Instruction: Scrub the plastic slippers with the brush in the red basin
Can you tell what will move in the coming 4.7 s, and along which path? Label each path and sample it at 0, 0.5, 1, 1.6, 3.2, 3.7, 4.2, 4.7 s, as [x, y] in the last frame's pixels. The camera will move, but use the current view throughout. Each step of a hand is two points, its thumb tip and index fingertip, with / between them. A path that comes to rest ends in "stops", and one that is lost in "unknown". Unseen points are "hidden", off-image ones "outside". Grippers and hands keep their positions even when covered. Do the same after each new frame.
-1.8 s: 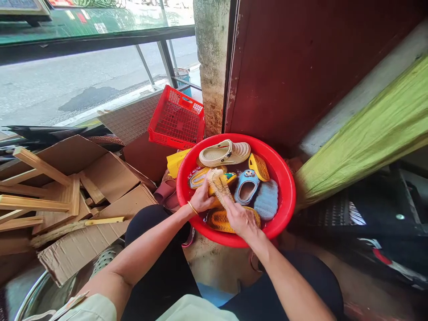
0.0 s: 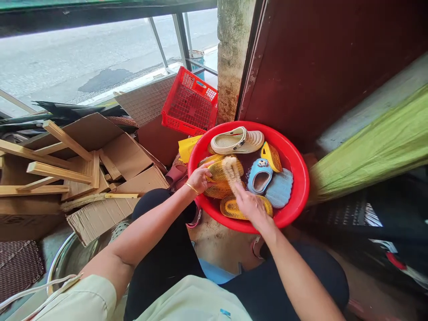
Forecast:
scrub brush with blue handle: [235, 178] [293, 172] [284, 174] [273, 176] [252, 167] [264, 165] [259, 163] [263, 164]
yellow plastic slipper: [219, 168] [252, 163] [272, 193] [275, 187] stops
yellow slipper with green cartoon: [218, 189] [218, 189] [218, 189] [236, 183] [232, 179] stops
left hand: [211, 177]/[217, 162] [230, 169]/[238, 156] [263, 209]/[274, 192] [229, 197]/[235, 177] [233, 163]/[243, 169] [232, 159]/[249, 170] [233, 163]/[244, 166] [235, 164]/[245, 170]
right hand: [241, 195]/[239, 182] [288, 178]/[290, 169] unknown

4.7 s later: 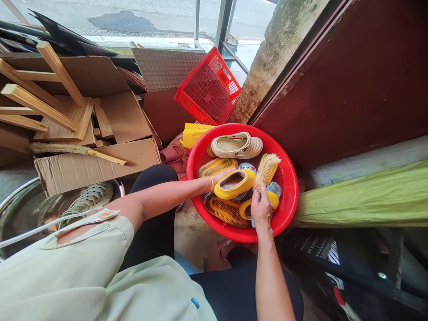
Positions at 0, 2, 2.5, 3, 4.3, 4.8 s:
scrub brush with blue handle: [263, 178] [256, 183] [244, 179] [232, 188] [242, 207] [233, 205]
yellow slipper with green cartoon: [235, 183] [233, 181] [230, 163] [221, 150] [239, 179] [233, 159]
left hand: [237, 169]/[244, 177] [240, 166]/[245, 173] [234, 148]/[230, 146] [213, 131]/[227, 138] [241, 158]/[247, 166] [233, 143]/[236, 143]
right hand: [256, 194]/[260, 183] [250, 191]/[255, 184] [238, 197]/[243, 182] [235, 211]/[233, 194] [240, 197]/[239, 185] [231, 210]/[226, 195]

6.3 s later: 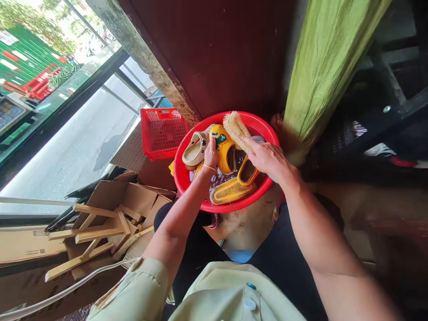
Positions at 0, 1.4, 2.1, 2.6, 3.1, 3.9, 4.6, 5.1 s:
scrub brush with blue handle: [239, 136] [222, 150] [218, 161] [216, 174] [227, 178] [209, 169] [227, 137] [224, 143]
yellow slipper with green cartoon: [224, 149] [195, 151] stops
yellow and navy white-edged sandal: hidden [209, 157] [202, 157] [204, 153] [210, 159] [202, 148] [207, 161] [214, 168]
left hand: [212, 136]/[221, 135] [211, 172]/[211, 159] [197, 151]/[210, 155] [192, 150]/[208, 152] [202, 156]/[208, 156] [191, 149]/[203, 144] [196, 156]/[214, 156] [203, 161]/[216, 162]
right hand: [250, 151]/[244, 136] [223, 163]/[223, 153] [220, 169]/[218, 160] [220, 184]/[215, 173] [214, 168]/[213, 169] [221, 184]/[211, 172] [228, 153]/[228, 142] [235, 156]/[230, 146]

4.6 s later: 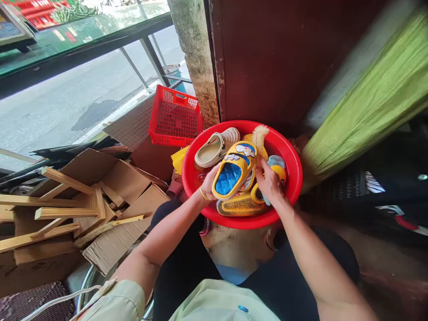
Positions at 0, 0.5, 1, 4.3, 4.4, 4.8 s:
scrub brush with blue handle: [260, 152] [255, 157] [266, 163] [244, 161] [246, 157] [238, 211]
yellow and navy white-edged sandal: [234, 170] [235, 179] [233, 155] [208, 166] stops
yellow and navy white-edged sandal: [241, 206] [241, 206] [241, 206] [228, 176] [228, 175] [228, 171]
left hand: [222, 161]/[241, 167] [226, 167]/[237, 172] [223, 155]/[229, 156] [239, 193]/[235, 175] unknown
right hand: [257, 169]/[257, 157] [264, 175]/[260, 162] [273, 182]/[269, 167] [246, 172]/[245, 164] [247, 169]/[245, 161] [241, 228]/[236, 212]

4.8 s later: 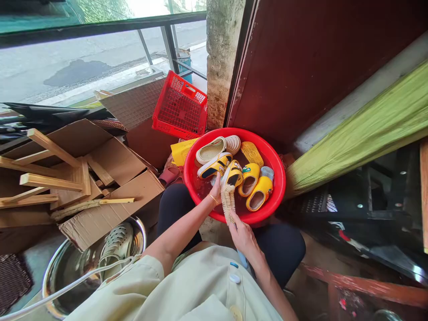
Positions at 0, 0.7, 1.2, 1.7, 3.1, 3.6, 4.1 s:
scrub brush with blue handle: [230, 210] [236, 209] [244, 176] [220, 195] [259, 186] [247, 186] [246, 177]
left hand: [221, 174]/[235, 181] [223, 175]/[232, 178] [225, 182]/[232, 182] [223, 180]/[230, 182] [225, 183]/[221, 179] [223, 184]/[219, 185] [222, 180]/[221, 182]
right hand: [230, 223]/[228, 210] [238, 221]/[234, 208] [244, 191]/[243, 180] [230, 211]/[224, 200] [256, 196]/[256, 185] [241, 191]/[245, 187] [245, 192]/[246, 181]

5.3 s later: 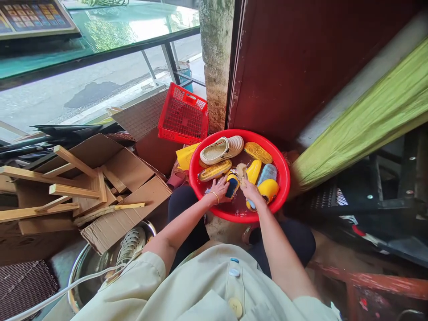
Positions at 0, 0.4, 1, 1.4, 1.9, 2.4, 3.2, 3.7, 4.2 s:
scrub brush with blue handle: [243, 178] [245, 181] [248, 188] [247, 195] [243, 196] [246, 175] [243, 179] [255, 181] [267, 193]
yellow and navy white-edged sandal: [231, 183] [230, 183] [232, 177] [229, 175] [223, 171] [229, 179] [231, 179] [234, 179] [256, 179]
light blue cartoon slipper: [207, 188] [207, 188] [207, 188] [207, 188] [207, 188] [207, 188] [207, 188] [207, 188] [236, 190]
left hand: [230, 202]/[232, 183] [232, 193]/[231, 184] [231, 190]/[230, 183] [231, 189]/[228, 178] [230, 180]/[222, 171] [224, 176]/[233, 178] [225, 176]/[235, 180] [231, 179]/[237, 182] [237, 193]/[237, 180]

